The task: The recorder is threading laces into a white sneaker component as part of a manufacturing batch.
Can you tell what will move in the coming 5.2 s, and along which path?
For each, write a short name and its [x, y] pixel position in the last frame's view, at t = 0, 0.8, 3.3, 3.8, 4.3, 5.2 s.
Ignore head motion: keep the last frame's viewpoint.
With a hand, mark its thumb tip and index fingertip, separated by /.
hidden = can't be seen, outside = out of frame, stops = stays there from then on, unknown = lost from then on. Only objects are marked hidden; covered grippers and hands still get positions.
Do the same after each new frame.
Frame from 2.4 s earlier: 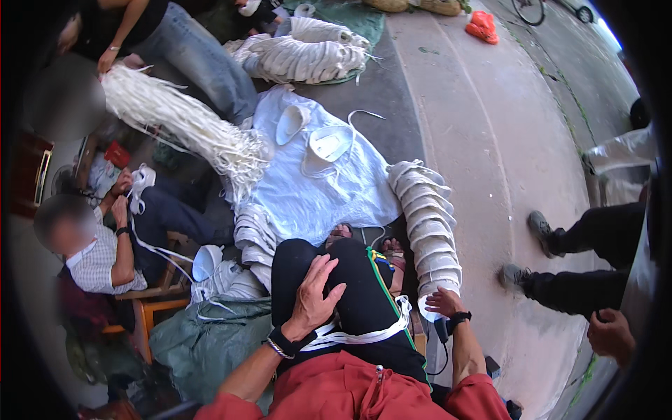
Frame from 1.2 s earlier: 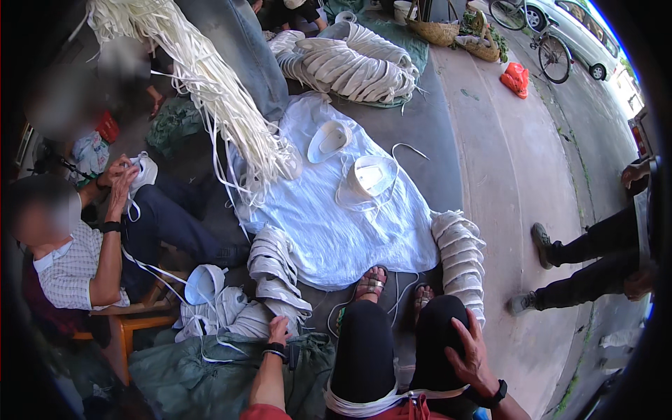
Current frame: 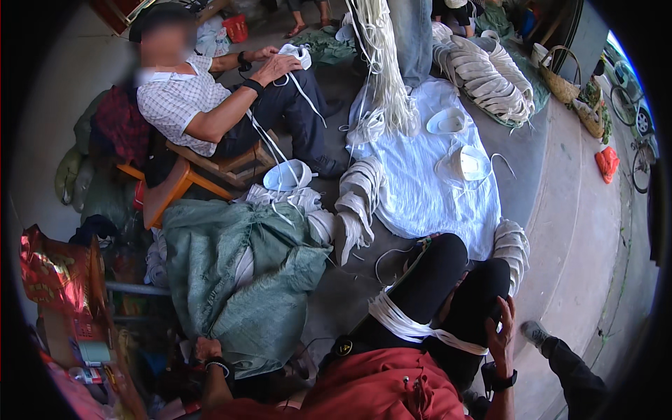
green woven sack: [244, 281] [247, 271] [235, 283] [240, 276] [238, 277] [238, 258]
left hand: [211, 340]/[204, 336] [273, 284]/[261, 266] [248, 237]/[249, 239] [266, 251]/[262, 246] [262, 326]/[246, 313] [242, 277]/[221, 272]

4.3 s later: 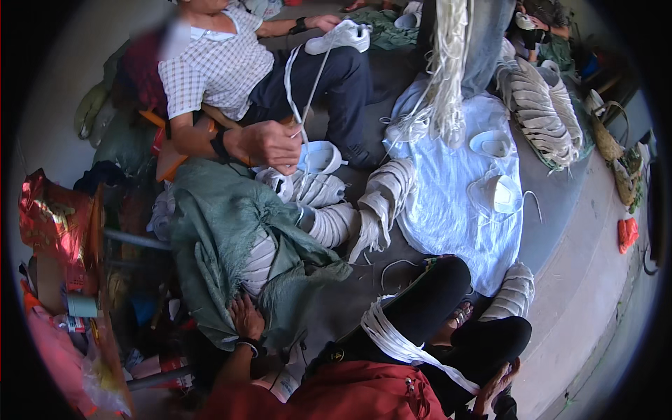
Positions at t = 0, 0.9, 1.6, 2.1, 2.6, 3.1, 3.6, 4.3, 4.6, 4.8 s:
green woven sack: [242, 252] [249, 233] [256, 210] stops
short stack of white sneaker uppers: [498, 195] [498, 195] [498, 195] [498, 195] [498, 195] [487, 212] [478, 228] [513, 210] [500, 220] [499, 220]
left hand: [256, 311]/[243, 295] [245, 256]/[225, 246] [474, 275]/[475, 258] [466, 260]/[470, 254] [474, 252]/[474, 247] [466, 252]/[467, 244] [437, 259]/[440, 250] [437, 259]/[439, 252] stops
right hand: [508, 364]/[518, 357] [494, 377]/[494, 371] [547, 326]/[547, 322] [503, 264]/[504, 262] [488, 218]/[486, 212] [467, 242]/[473, 235] [461, 251]/[460, 253] [496, 209]/[499, 205] [483, 227]/[482, 226] [481, 228]/[481, 227]

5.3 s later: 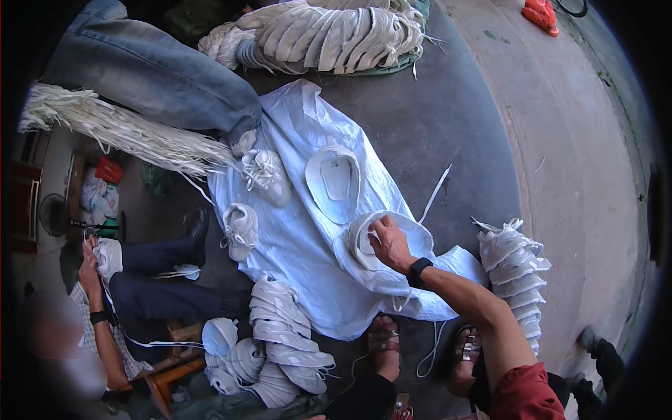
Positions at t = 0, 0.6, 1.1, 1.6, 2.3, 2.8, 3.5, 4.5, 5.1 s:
short stack of white sneaker uppers: [386, 244] [388, 245] [388, 245] [388, 245] [369, 255] [583, 375] hidden outside outside
white sneaker upper: [334, 183] [340, 180] [332, 184] [396, 245] [376, 262] outside hidden hidden hidden
left hand: [383, 345]/[386, 337] [347, 403]/[352, 389] outside/[337, 402] outside/[339, 414] outside outside unknown
right hand: [374, 236]/[373, 230] [353, 201]/[353, 194] [352, 184]/[346, 177] [425, 218]/[416, 217] [392, 242]/[397, 239] unknown

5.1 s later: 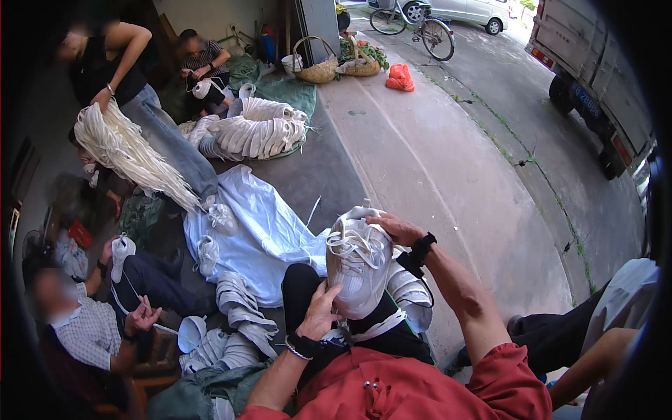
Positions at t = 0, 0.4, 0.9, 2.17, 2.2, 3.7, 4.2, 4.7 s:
short stack of white sneaker uppers: [359, 265] [355, 271] [367, 258] [448, 271] [451, 273] [438, 315] [434, 312] [427, 325]
left hand: [338, 284]/[338, 279] [331, 302]/[340, 296] [333, 305]/[337, 293] [388, 296]/[381, 271] [382, 294]/[376, 269] [284, 353]/[288, 354] [295, 300]/[294, 301] [318, 271]/[317, 268]
right hand: [369, 233]/[361, 223] [367, 233]/[359, 224] [397, 204]/[391, 194] [476, 269]/[461, 260] [477, 274]/[462, 263] [439, 332]/[441, 343] [441, 327]/[443, 336] [442, 335]/[438, 340]

